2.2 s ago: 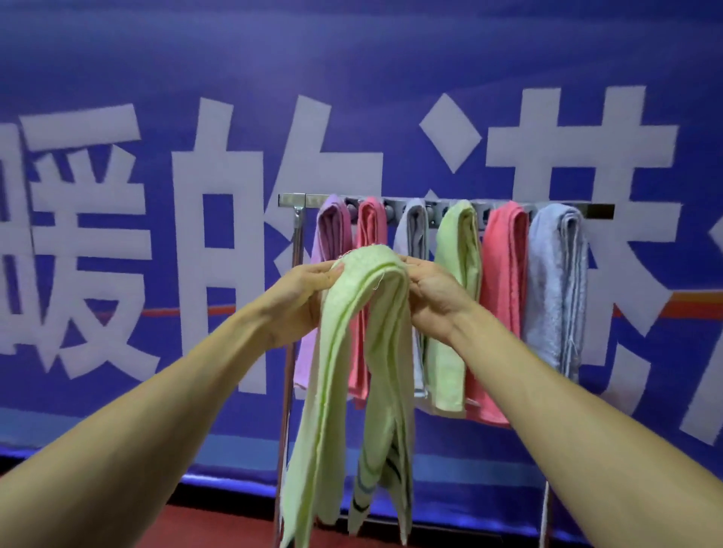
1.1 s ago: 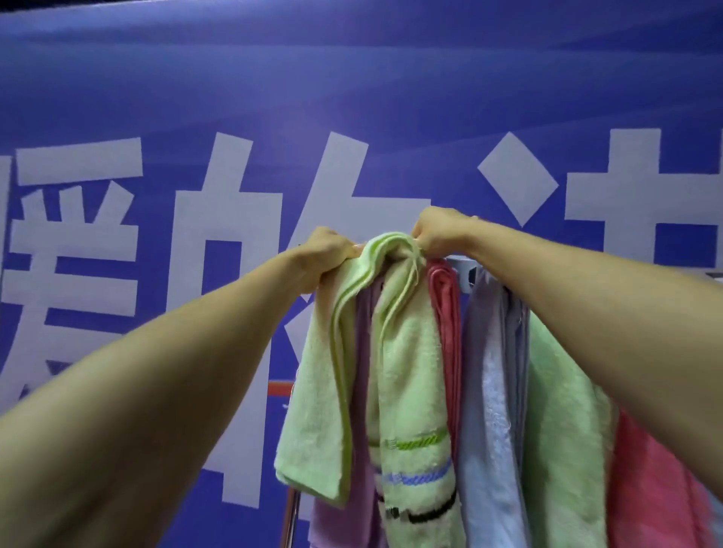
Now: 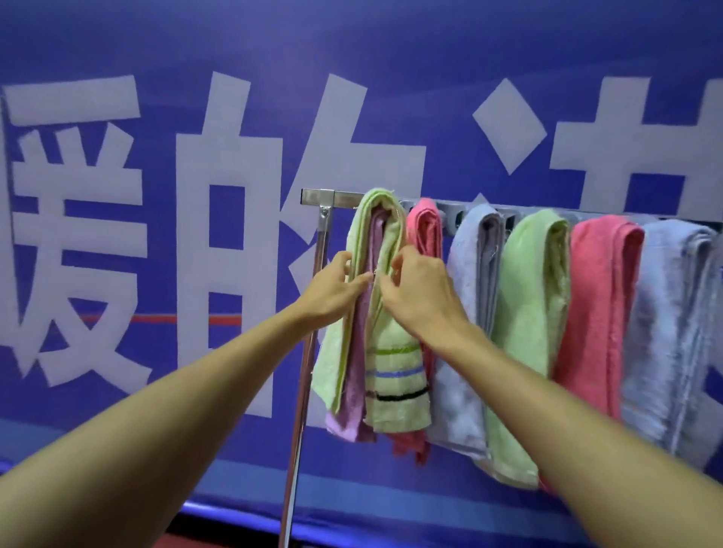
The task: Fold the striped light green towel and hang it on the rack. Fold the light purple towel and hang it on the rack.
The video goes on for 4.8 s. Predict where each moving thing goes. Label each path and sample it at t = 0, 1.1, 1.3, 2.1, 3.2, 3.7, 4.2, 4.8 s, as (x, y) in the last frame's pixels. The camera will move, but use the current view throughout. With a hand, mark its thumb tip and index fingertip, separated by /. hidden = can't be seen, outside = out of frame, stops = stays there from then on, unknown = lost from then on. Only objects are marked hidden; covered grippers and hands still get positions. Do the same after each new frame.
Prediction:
striped light green towel: (393, 328) (380, 296) (385, 300) hidden hidden (378, 369) stops
left hand: (372, 270)/(361, 260) (338, 386)/(357, 362) (333, 436)/(343, 408) outside outside outside outside outside
right hand: (383, 263)/(395, 258) (373, 372)/(358, 365) (396, 440)/(385, 443) outside outside outside outside outside

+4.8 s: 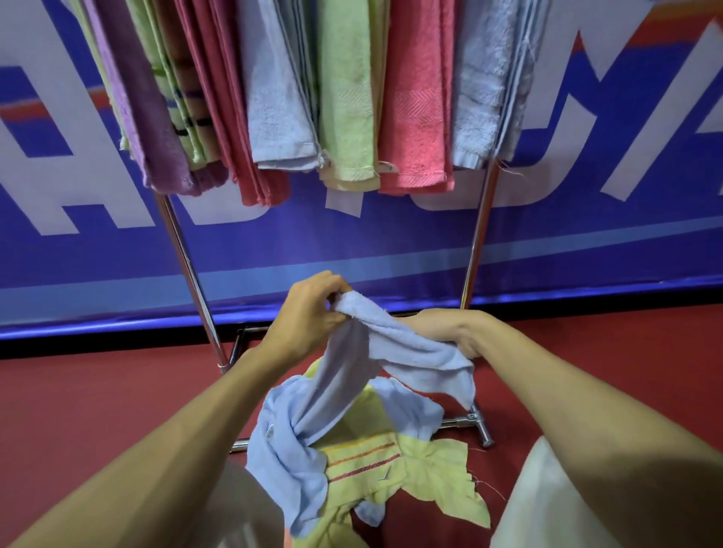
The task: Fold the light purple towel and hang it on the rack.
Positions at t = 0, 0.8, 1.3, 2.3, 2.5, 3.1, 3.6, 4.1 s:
light purple-blue towel: (350, 362) (390, 373) (389, 387) (387, 383) (379, 375) (386, 386) (371, 366) (338, 384)
left hand: (342, 314)/(347, 304) (346, 308)/(357, 291) (363, 329)/(358, 340) (359, 322)/(337, 341) (341, 300)/(332, 311) (342, 358)/(334, 359) (294, 270)/(308, 276) (301, 292)/(307, 293)
right hand: (386, 331)/(401, 354) (377, 289)/(375, 295) (375, 313)/(383, 312) (390, 286)/(403, 293) (393, 288)/(425, 300) (408, 268)/(406, 276) (395, 281)/(422, 294) (381, 304)/(389, 317)

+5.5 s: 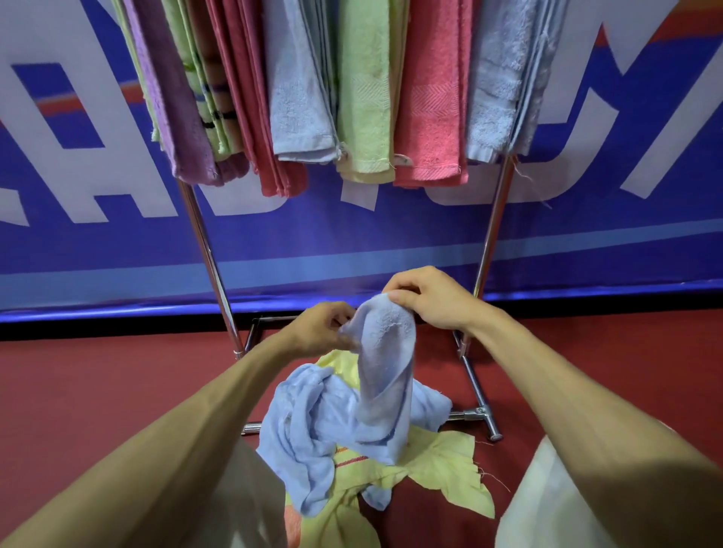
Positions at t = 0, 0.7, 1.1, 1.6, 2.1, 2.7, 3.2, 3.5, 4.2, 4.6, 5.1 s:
light purple-blue towel: (384, 379) (382, 373) (376, 368) (327, 245) (333, 140) (350, 171) (351, 300) (362, 353) (366, 364) (367, 361) (366, 372)
left hand: (360, 352)/(358, 333) (352, 308)/(334, 305) (339, 286)/(335, 287) (285, 78)/(285, 101) outside outside (288, 143)/(295, 139) (310, 268)/(312, 274) (319, 283)/(323, 288) (349, 283)/(356, 287) (363, 303)/(359, 296)
right hand: (391, 296)/(382, 304) (434, 302)/(425, 293) (428, 293)/(426, 293) (438, 99)/(413, 75) outside outside (415, 176)/(408, 154) (405, 264)/(407, 257) (418, 304)/(412, 300) (383, 296)/(385, 290) (366, 303)/(362, 300)

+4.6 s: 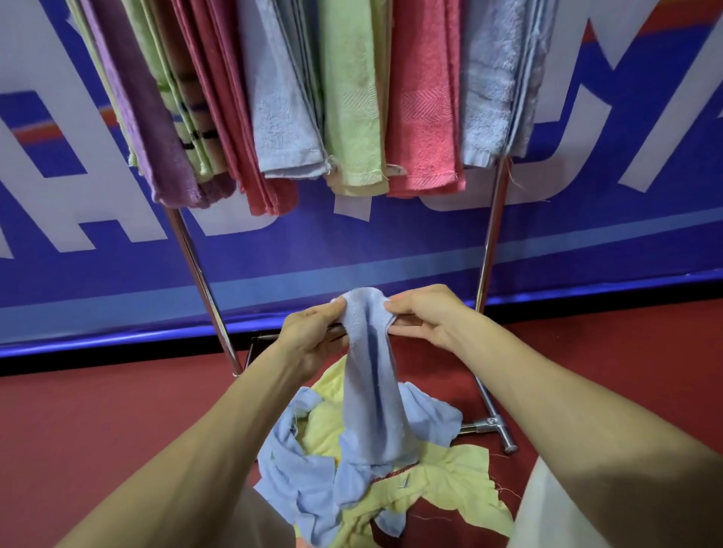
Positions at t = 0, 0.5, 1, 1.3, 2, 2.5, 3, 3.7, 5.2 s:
light purple-blue towel: (371, 384) (371, 396) (373, 397) (371, 392) (373, 387) (372, 264) (408, 168) (372, 293) (375, 367)
left hand: (347, 301)/(355, 305) (363, 322)/(358, 315) (335, 348)/(369, 315) (359, 338)/(337, 272) (373, 294)/(356, 312) outside outside (268, 147)/(277, 145) (341, 266)/(348, 276)
right hand: (384, 313)/(385, 306) (366, 322)/(362, 318) (361, 324)/(369, 312) (377, 318)/(364, 309) (394, 294)/(391, 291) outside outside (364, 215)/(378, 240) (398, 255)/(369, 290)

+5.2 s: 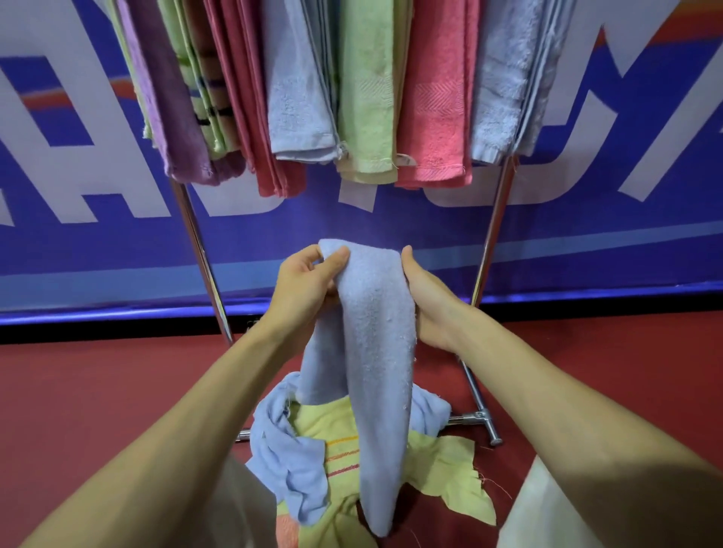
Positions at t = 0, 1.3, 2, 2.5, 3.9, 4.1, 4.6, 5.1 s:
light purple-blue towel: (373, 350) (382, 355) (345, 351) (346, 329) outside outside outside outside
left hand: (347, 250)/(353, 260) (375, 274)/(376, 282) (315, 258)/(312, 267) (324, 258)/(330, 264) outside outside outside outside
right hand: (402, 244)/(371, 277) (396, 242)/(389, 251) (345, 296)/(346, 293) (354, 297)/(352, 292) outside outside outside outside

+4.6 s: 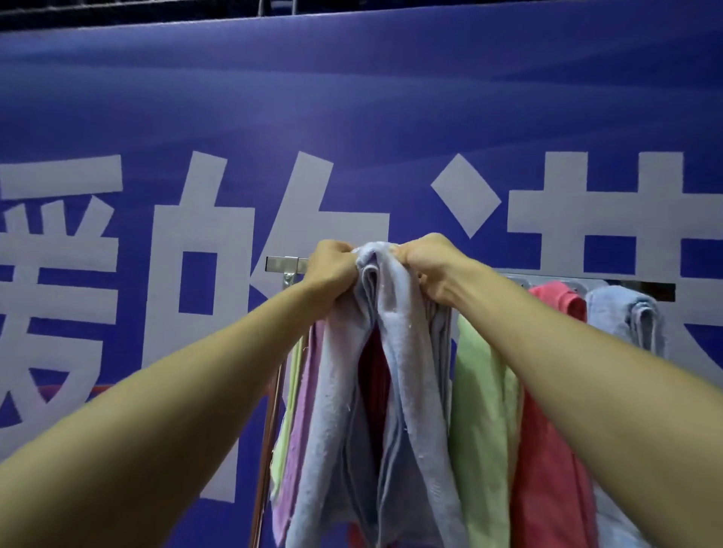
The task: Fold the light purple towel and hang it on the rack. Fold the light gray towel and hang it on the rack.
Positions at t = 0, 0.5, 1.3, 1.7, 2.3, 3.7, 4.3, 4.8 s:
light purple-blue towel: (395, 362) (411, 378) (392, 412) (380, 415) (384, 386) hidden hidden hidden
left hand: (361, 263)/(364, 274) (351, 258)/(354, 256) (366, 317)/(380, 327) unknown
right hand: (382, 255)/(387, 262) (410, 265)/(404, 268) (390, 305)/(367, 321) (396, 363)/(381, 388) (405, 404)/(381, 434) outside outside outside

